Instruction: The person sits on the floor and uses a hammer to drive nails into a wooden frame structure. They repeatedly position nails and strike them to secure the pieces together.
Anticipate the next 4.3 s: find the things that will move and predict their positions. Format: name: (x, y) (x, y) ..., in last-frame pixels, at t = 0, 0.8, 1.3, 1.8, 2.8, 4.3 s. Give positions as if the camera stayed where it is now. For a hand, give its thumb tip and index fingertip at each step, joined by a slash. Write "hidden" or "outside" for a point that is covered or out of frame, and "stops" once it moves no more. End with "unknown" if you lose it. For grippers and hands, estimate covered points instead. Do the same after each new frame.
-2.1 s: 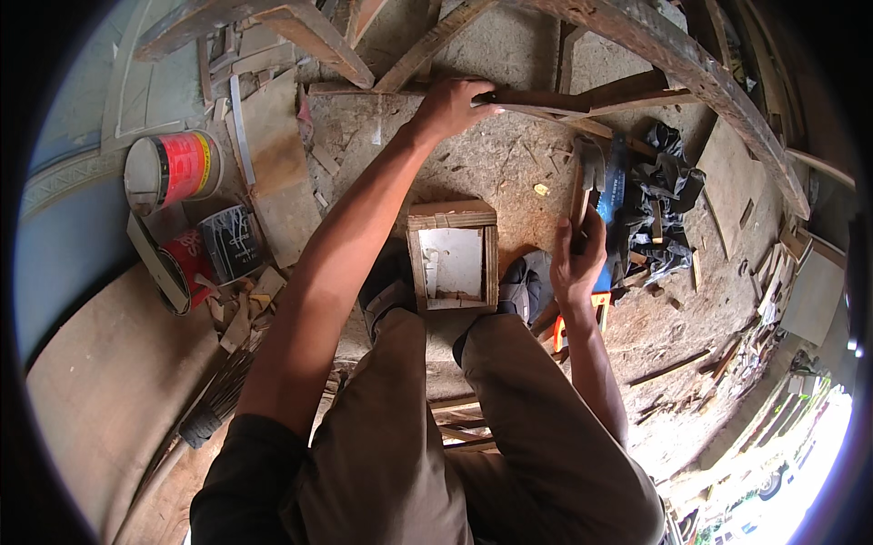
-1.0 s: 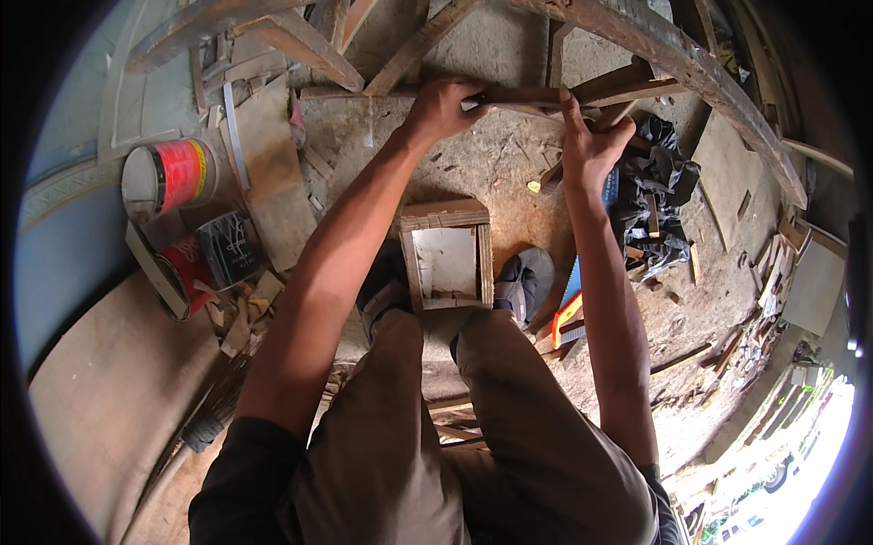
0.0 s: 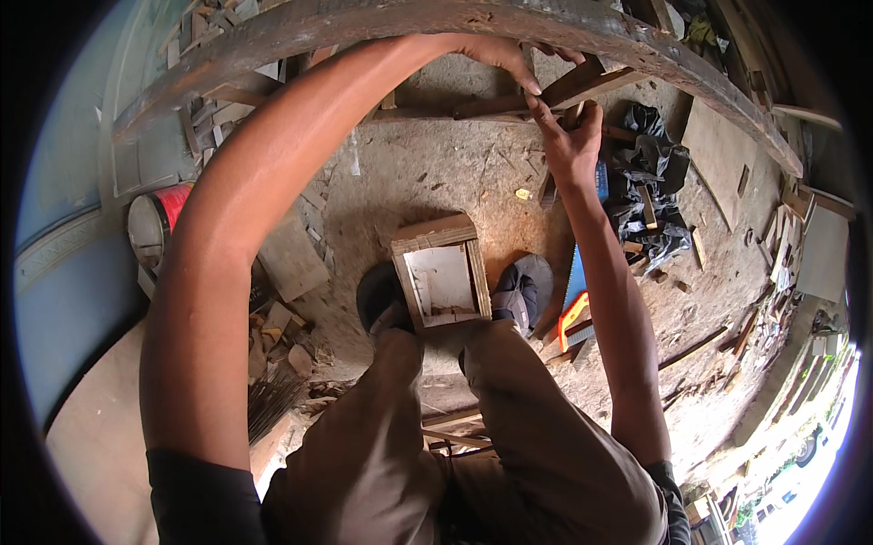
claw hammer with wooden handle: (563, 153) (571, 179) (480, 169) (467, 152) (493, 160) (490, 170)
left hand: (550, 87)/(572, 51) (549, 111)/(567, 81) (528, 117)/(547, 85) (534, 112)/(553, 80) (567, 99)/(581, 68) (515, 127)/(507, 111)
right hand: (531, 102)/(564, 102) (553, 205)/(569, 185) (490, 204)/(500, 167) (477, 191)/(484, 161) (513, 184)/(525, 159) (506, 190)/(524, 179)

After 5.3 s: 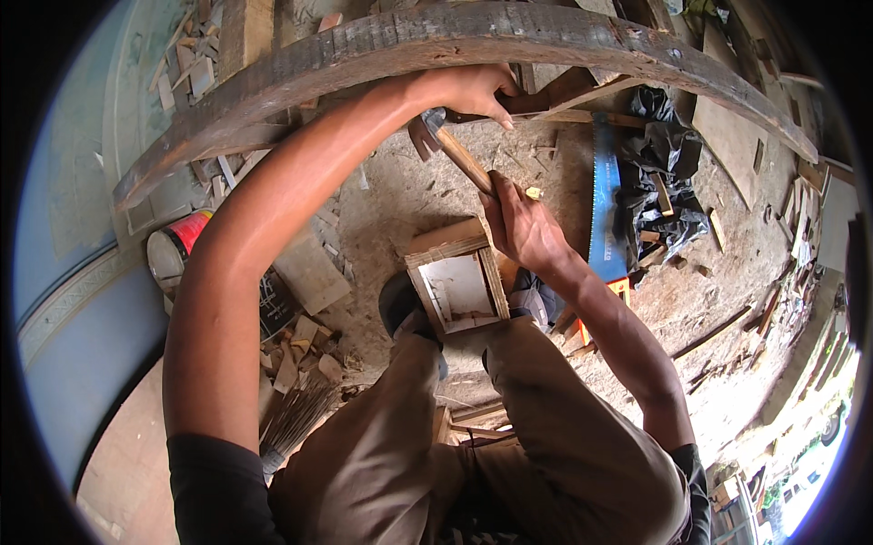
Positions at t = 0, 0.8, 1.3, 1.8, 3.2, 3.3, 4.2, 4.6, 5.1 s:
claw hammer with wooden handle: (467, 162) (478, 164) (475, 162) (465, 156) (475, 156) (473, 155) (541, 240) (520, 210) (485, 219)
short angle-cut wooden brace: (513, 106) (507, 103) (501, 103) (489, 103) (488, 107) (487, 107) (453, 122) (437, 223) (419, 222)
left hand: (510, 130)/(504, 107) (504, 130)/(507, 97) (499, 126)/(505, 94) (491, 122)/(501, 95) (492, 122)/(504, 96) (491, 121)/(504, 96) (477, 121)/(450, 123) (445, 203)/(436, 206) (433, 207)/(425, 205)
right hand: (491, 206)/(497, 176) (493, 200)/(500, 181) (489, 201)/(500, 180) (482, 198)/(491, 186) (485, 194)/(494, 179) (485, 194)/(494, 178) (524, 259)/(541, 244) (493, 258)/(507, 222) (465, 263)/(481, 236)

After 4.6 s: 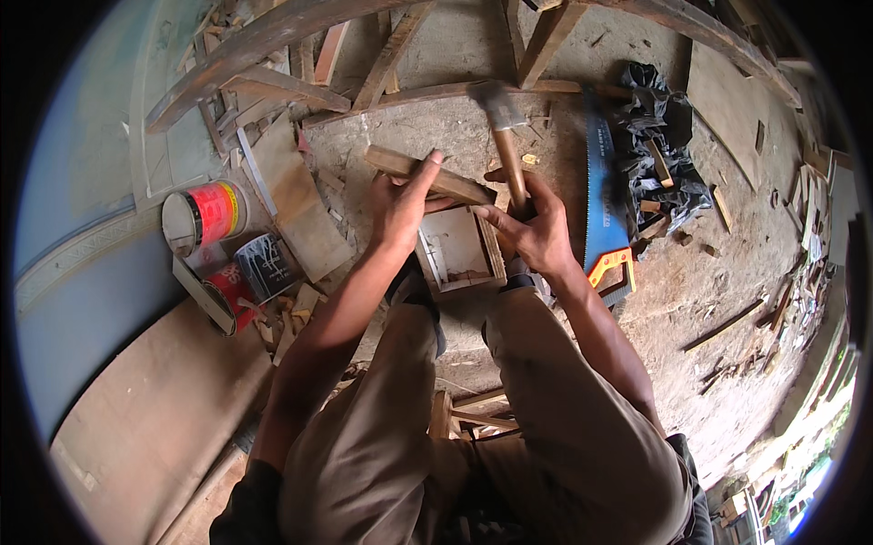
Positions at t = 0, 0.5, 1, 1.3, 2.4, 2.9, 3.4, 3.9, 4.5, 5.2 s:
claw hammer with wooden handle: (510, 163) (477, 173) (481, 175) (480, 180) (536, 236) (553, 241) (549, 223) (546, 217) (579, 178) (579, 193)
short angle-cut wooden brace: (431, 176) (414, 174) (413, 168) (416, 162) (432, 192) (434, 193) (402, 162) (403, 162) (469, 78) (502, 73)
left hand: (438, 155)/(432, 163) (427, 158)/(420, 159) (425, 150)/(413, 154) (426, 146)/(412, 150) (450, 174)/(431, 178) (453, 175)/(434, 178) (353, 135)/(389, 140) (373, 125)/(393, 139) (479, 83)/(473, 55) (500, 79)/(508, 61)
right hand: (485, 209)/(499, 177) (458, 214)/(475, 191) (457, 213)/(472, 192) (460, 207)/(477, 182) (530, 266)/(543, 261) (544, 275)/(559, 272) (540, 258)/(551, 266) (536, 251)/(546, 259) (556, 202)/(565, 219) (559, 213)/(569, 229)

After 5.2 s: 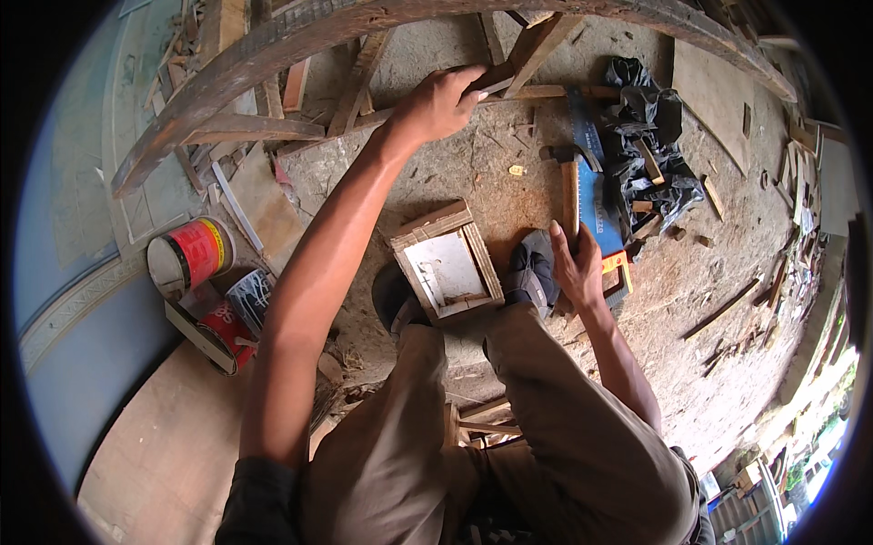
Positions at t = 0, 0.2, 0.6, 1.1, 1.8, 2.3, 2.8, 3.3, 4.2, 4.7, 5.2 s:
claw hammer with wooden handle: (570, 202) (565, 201) (561, 206) (562, 205) (561, 204) (561, 198) (560, 200) (494, 177) (472, 161) (449, 136) (443, 134)
right hand: (552, 225)/(563, 238) (547, 228)/(559, 240) (543, 233)/(556, 243) (546, 232)/(557, 242) (546, 233)/(555, 243) (545, 226)/(555, 239) (544, 227)/(555, 239) (504, 209)/(514, 197) (488, 191)/(497, 179) (470, 172)/(481, 151) (473, 171)/(480, 150)

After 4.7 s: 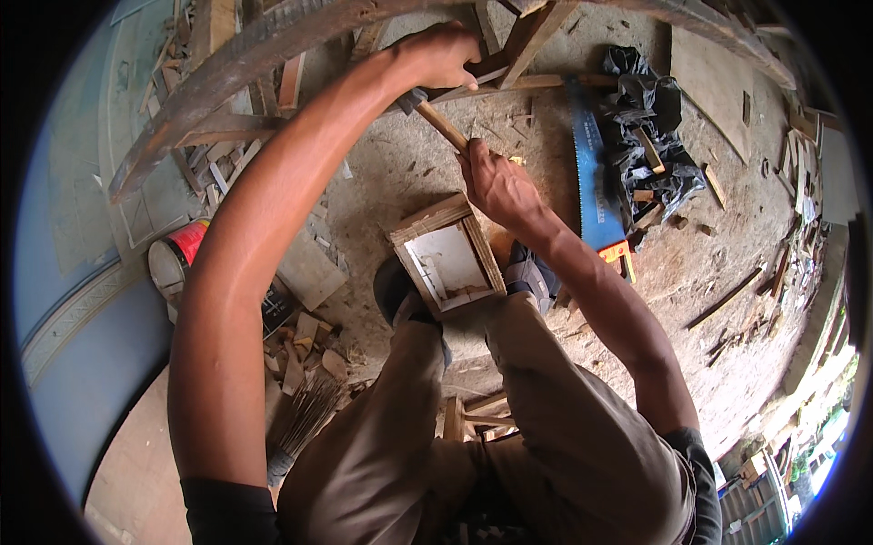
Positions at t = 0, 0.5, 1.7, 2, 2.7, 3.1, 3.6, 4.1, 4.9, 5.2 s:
claw hammer with wooden handle: (443, 128) (438, 126) (472, 153) (443, 134) (486, 156) (547, 176) (556, 177) (498, 120) (500, 122) (488, 126)
left hand: (475, 87)/(467, 65) (472, 85)/(463, 62) (404, 120)/(402, 90) (418, 121)/(411, 89) (435, 113)/(419, 71) (513, 75)/(496, 64) (501, 80)/(486, 57) (486, 86)/(479, 62) (475, 85)/(482, 64) (480, 83)/(485, 63)
right hand: (466, 163)/(477, 143) (469, 163)/(476, 141) (483, 188)/(498, 181) (458, 163)/(474, 157) (494, 190)/(507, 189) (546, 204)/(550, 213) (552, 209)/(556, 211) (507, 166)/(520, 148) (512, 170)/(524, 144) (500, 178)/(513, 148)

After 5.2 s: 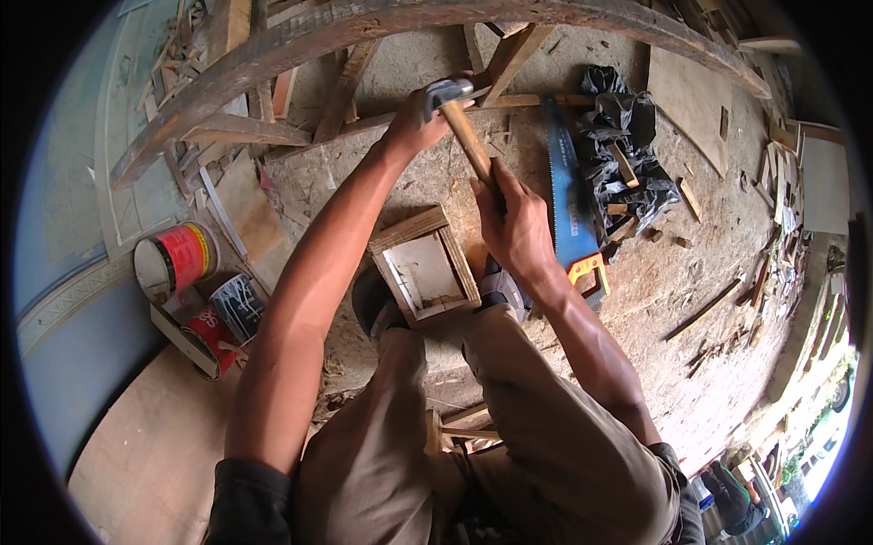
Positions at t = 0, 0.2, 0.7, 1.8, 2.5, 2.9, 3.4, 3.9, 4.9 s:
claw hammer with wooden handle: (469, 142) (476, 139) (482, 185) (518, 220) stops
short angle-cut wooden brace: (473, 87) (475, 87) (471, 94) (453, 93) stops
left hand: (465, 101)/(471, 83) (468, 106)/(471, 85) (477, 106)/(478, 64) (458, 185)/(464, 174) (417, 172)/(425, 165) (428, 180)/(434, 170) (426, 185)/(433, 174) (438, 186)/(445, 172) (488, 196)/(490, 180)
right hand: (479, 191)/(492, 163) (482, 190)/(494, 163) (493, 225)/(506, 201) (635, 157)/(638, 151) (607, 131)/(609, 124) (607, 130)/(606, 121) (622, 133)/(624, 125) (674, 165)/(672, 164) (511, 189)/(492, 183)

